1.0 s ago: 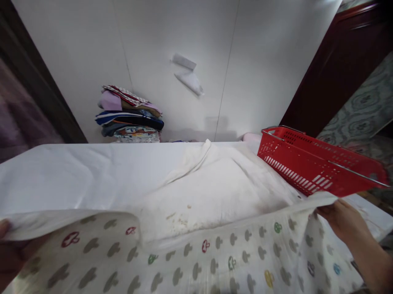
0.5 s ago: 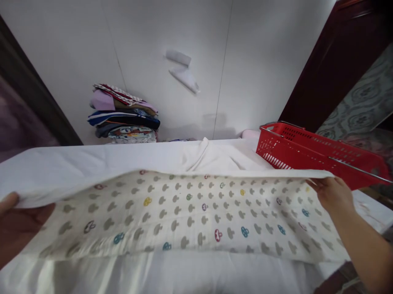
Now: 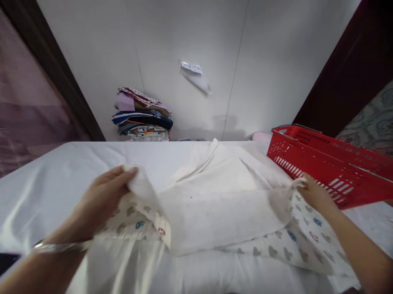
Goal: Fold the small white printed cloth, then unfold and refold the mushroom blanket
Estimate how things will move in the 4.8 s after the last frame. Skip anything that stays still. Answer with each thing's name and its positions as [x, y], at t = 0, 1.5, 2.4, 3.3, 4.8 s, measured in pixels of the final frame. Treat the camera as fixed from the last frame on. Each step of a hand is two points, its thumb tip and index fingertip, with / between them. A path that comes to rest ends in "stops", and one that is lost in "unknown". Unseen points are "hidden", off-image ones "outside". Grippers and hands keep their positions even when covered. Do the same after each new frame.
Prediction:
white mushroom-print blanket: [215, 212] [210, 201] [206, 200] [229, 201] [236, 205]
left hand: [133, 169]/[139, 175] [130, 178]/[127, 178] [132, 163]/[131, 161] [193, 216]/[193, 210] [194, 212]/[198, 217]
right hand: [300, 182]/[304, 178] [215, 213]/[209, 212] [204, 227]/[198, 225] [184, 261]/[176, 258] [205, 211]/[198, 209]

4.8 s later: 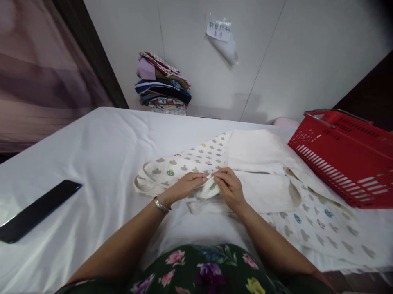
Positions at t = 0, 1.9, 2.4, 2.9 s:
white mushroom-print blanket: [249, 180] [205, 179] [194, 150] [193, 198]
right hand: [218, 180]/[212, 177] [243, 172]/[239, 172] [274, 121]/[270, 116] [220, 169]/[217, 170]

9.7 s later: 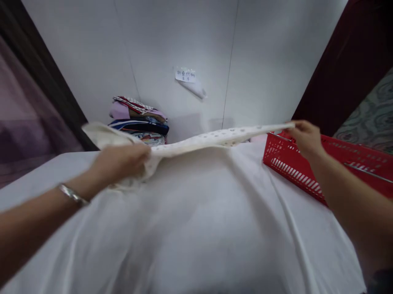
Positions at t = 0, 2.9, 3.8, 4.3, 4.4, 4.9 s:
white mushroom-print blanket: [193, 145] hidden [198, 215] [169, 230] [158, 231] [132, 236]
right hand: [286, 127]/[287, 126] [233, 167]/[232, 162] [172, 276]/[164, 249] outside outside outside

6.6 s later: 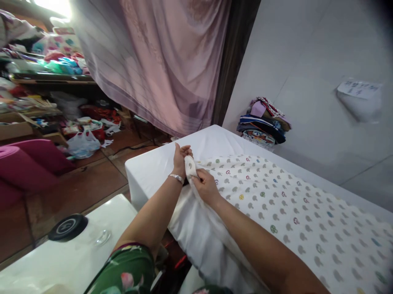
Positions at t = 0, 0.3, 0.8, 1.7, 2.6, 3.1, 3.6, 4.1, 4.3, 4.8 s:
white mushroom-print blanket: [286, 208] [284, 205] [281, 204] [286, 208] [249, 203] [271, 217] [294, 231] [282, 231] [268, 212] [240, 191]
left hand: [177, 141]/[189, 147] [186, 162]/[184, 165] [185, 173]/[184, 177] [184, 176]/[183, 180] [188, 196]/[195, 185] [183, 193]/[186, 186] [183, 195]/[184, 187] [178, 186]/[178, 183] [173, 175]/[171, 169] [174, 173]/[171, 171]
right hand: [193, 178]/[190, 180] [192, 179]/[188, 179] [192, 186]/[187, 184] [187, 204]/[181, 201] [233, 160]/[234, 158] [259, 179]/[257, 178] [277, 192]/[273, 191] [271, 176]/[269, 176] [278, 134]/[273, 132] [242, 126]/[240, 123]

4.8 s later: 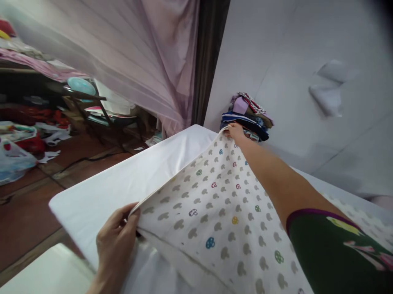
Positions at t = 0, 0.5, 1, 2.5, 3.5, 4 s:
white mushroom-print blanket: [236, 216] [238, 218] [281, 241] [290, 244] [289, 248] [288, 247]
left hand: [139, 211]/[136, 206] [141, 210]/[137, 205] [138, 210]/[139, 205] [133, 211]/[136, 205] stops
right hand: [228, 128]/[226, 125] [207, 150]/[210, 144] outside/[219, 282] [173, 273]/[177, 264] [169, 273]/[169, 271] [168, 283]/[169, 278]

